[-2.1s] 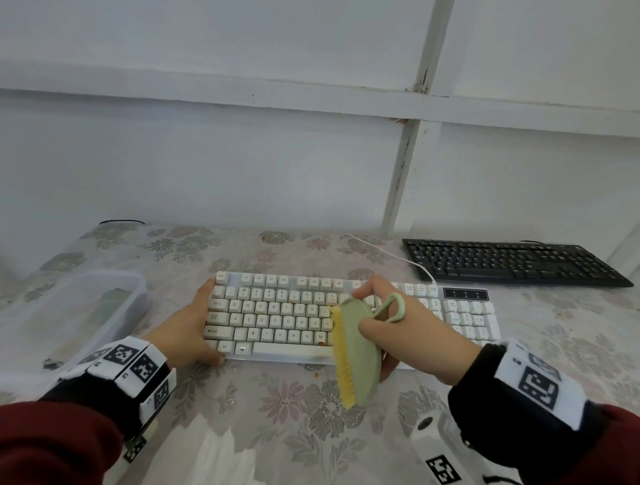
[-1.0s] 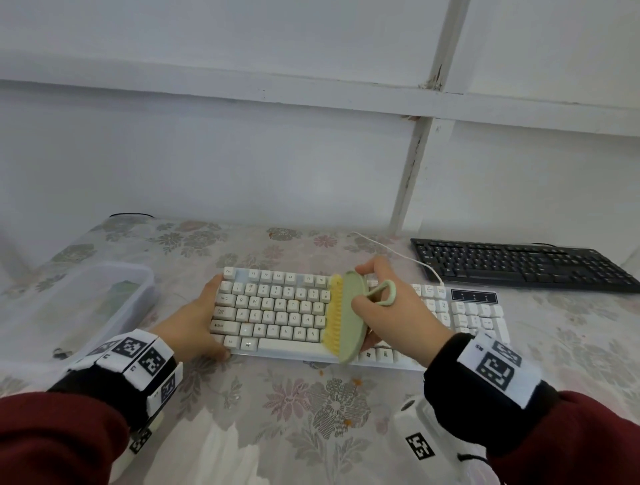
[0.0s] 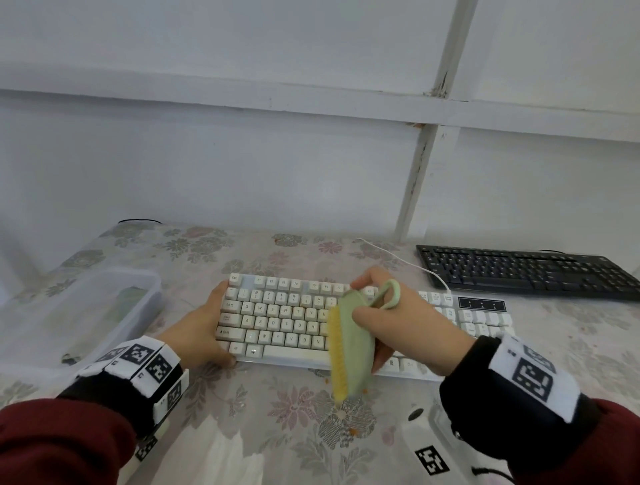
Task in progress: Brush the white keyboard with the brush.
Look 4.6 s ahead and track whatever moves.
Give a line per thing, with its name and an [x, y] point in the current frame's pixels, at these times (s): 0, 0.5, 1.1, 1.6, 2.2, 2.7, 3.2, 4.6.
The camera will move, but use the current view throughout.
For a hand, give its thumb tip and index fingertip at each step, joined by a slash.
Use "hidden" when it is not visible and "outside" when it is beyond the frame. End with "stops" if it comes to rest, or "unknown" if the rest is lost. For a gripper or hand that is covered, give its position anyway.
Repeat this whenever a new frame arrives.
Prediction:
pale green brush with yellow bristles: [353, 341] [345, 314] [330, 343] [328, 310] [323, 277] [315, 339] [314, 316] [311, 304]
right hand: [355, 310]/[347, 292] [352, 295]/[347, 270] [331, 320]/[326, 303] [330, 284]/[327, 267] [330, 258]/[327, 235] [319, 313]/[312, 295] [316, 294]/[312, 274] [319, 277]/[317, 258]

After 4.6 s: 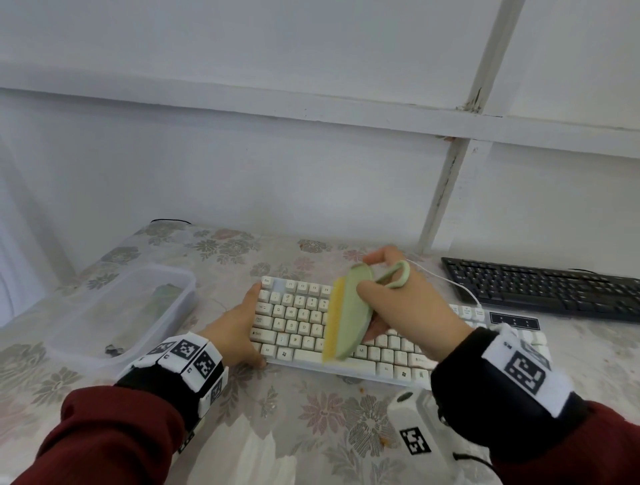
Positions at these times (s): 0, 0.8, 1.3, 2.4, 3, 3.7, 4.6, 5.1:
pale green brush with yellow bristles: [349, 311] [336, 319] [326, 318] [322, 290] [320, 322] [312, 340] [311, 288] [302, 354]
right hand: [358, 285]/[355, 266] [341, 295]/[337, 274] [327, 297]/[328, 276] [330, 270]/[329, 248] [328, 300]/[322, 277] [312, 314]/[307, 291] [318, 266]/[320, 246] [301, 319]/[297, 302]

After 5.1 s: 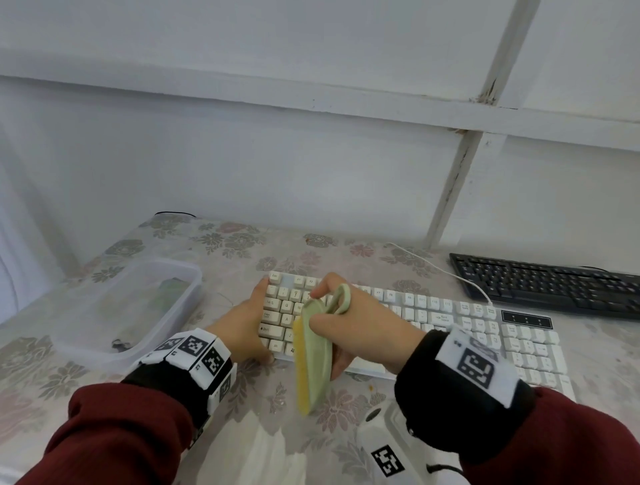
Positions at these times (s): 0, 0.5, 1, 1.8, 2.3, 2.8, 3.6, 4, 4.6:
pale green brush with yellow bristles: [313, 352] [295, 312] [315, 280] [293, 286] [298, 319] [290, 322] [280, 315] [338, 270] [315, 285]
right hand: [312, 316]/[308, 298] [299, 287]/[301, 268] [325, 262]/[321, 236] [301, 266]/[297, 242] [301, 291]/[293, 272] [289, 301]/[282, 282] [283, 289]/[283, 270] [334, 258]/[336, 255] [316, 279]/[321, 292]

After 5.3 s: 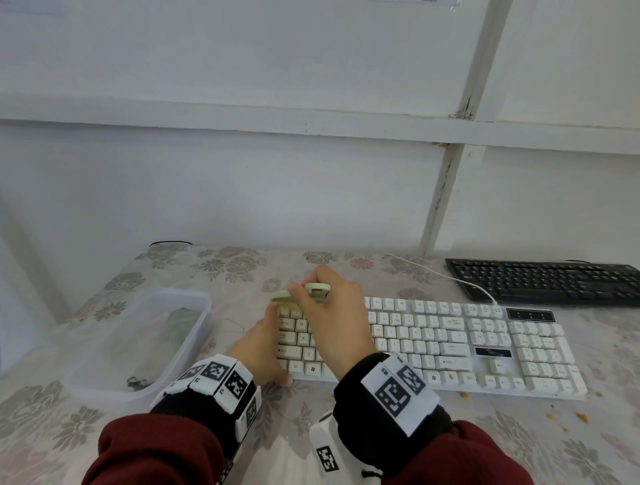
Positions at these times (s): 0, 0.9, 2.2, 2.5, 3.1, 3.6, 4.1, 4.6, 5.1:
pale green brush with yellow bristles: [298, 297] [374, 297] [509, 304] [526, 309] [596, 307] [508, 282] [305, 304] [311, 307] [371, 314]
right hand: [288, 278]/[303, 298] [374, 276]/[385, 292] [511, 289]/[524, 305] [528, 294]/[539, 309] [598, 293]/[606, 303] [493, 266]/[501, 279] [290, 291]/[305, 306] [302, 294]/[319, 314] [368, 302]/[379, 315]

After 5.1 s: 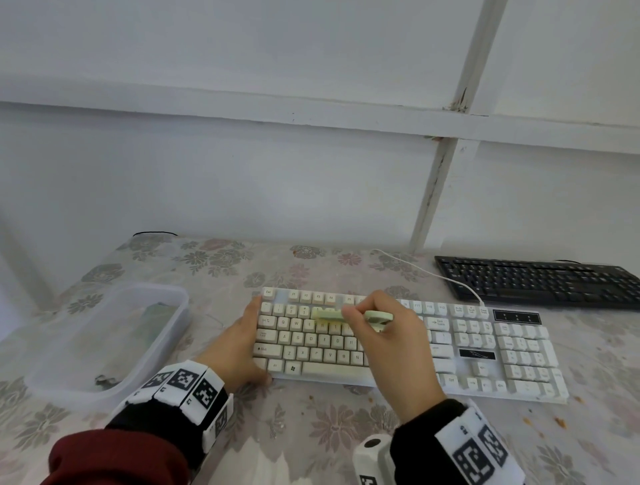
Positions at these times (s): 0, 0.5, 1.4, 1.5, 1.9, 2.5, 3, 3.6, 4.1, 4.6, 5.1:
pale green brush with yellow bristles: [347, 316] [396, 322] [489, 328] [493, 329] [514, 335] [584, 340] [438, 320] [303, 323] [344, 321] [362, 337] [413, 340]
right hand: [344, 304]/[355, 318] [395, 313]/[404, 331] [486, 316]/[495, 334] [495, 316]/[503, 334] [515, 327]/[523, 341] [585, 329]/[593, 335] [427, 313]/[432, 328] [295, 308]/[316, 335] [337, 307]/[353, 331] [357, 326]/[368, 340] [411, 330]/[421, 352]

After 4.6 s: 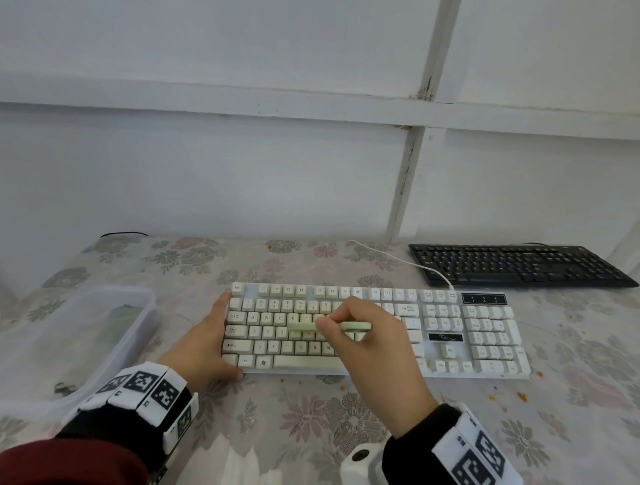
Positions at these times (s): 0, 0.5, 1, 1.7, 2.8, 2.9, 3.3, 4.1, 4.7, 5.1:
pale green brush with yellow bristles: [324, 327] [375, 327] [408, 326] [495, 326] [528, 311] [437, 313] [240, 331] [304, 335] [359, 340] [401, 338]
left hand: [244, 375]/[237, 288] [245, 375]/[239, 286] [245, 374]/[239, 287] [245, 375]/[239, 288] [247, 374]/[242, 287] [247, 373]/[243, 287] [251, 360]/[249, 298] [246, 373]/[239, 286] stops
right hand: [319, 316]/[331, 330] [373, 317]/[383, 338] [408, 319]/[418, 339] [494, 318]/[506, 335] [520, 299]/[529, 313] [424, 308]/[434, 327] [224, 320]/[241, 334] [297, 322]/[315, 341] [356, 330]/[368, 350] [397, 327]/[409, 348]

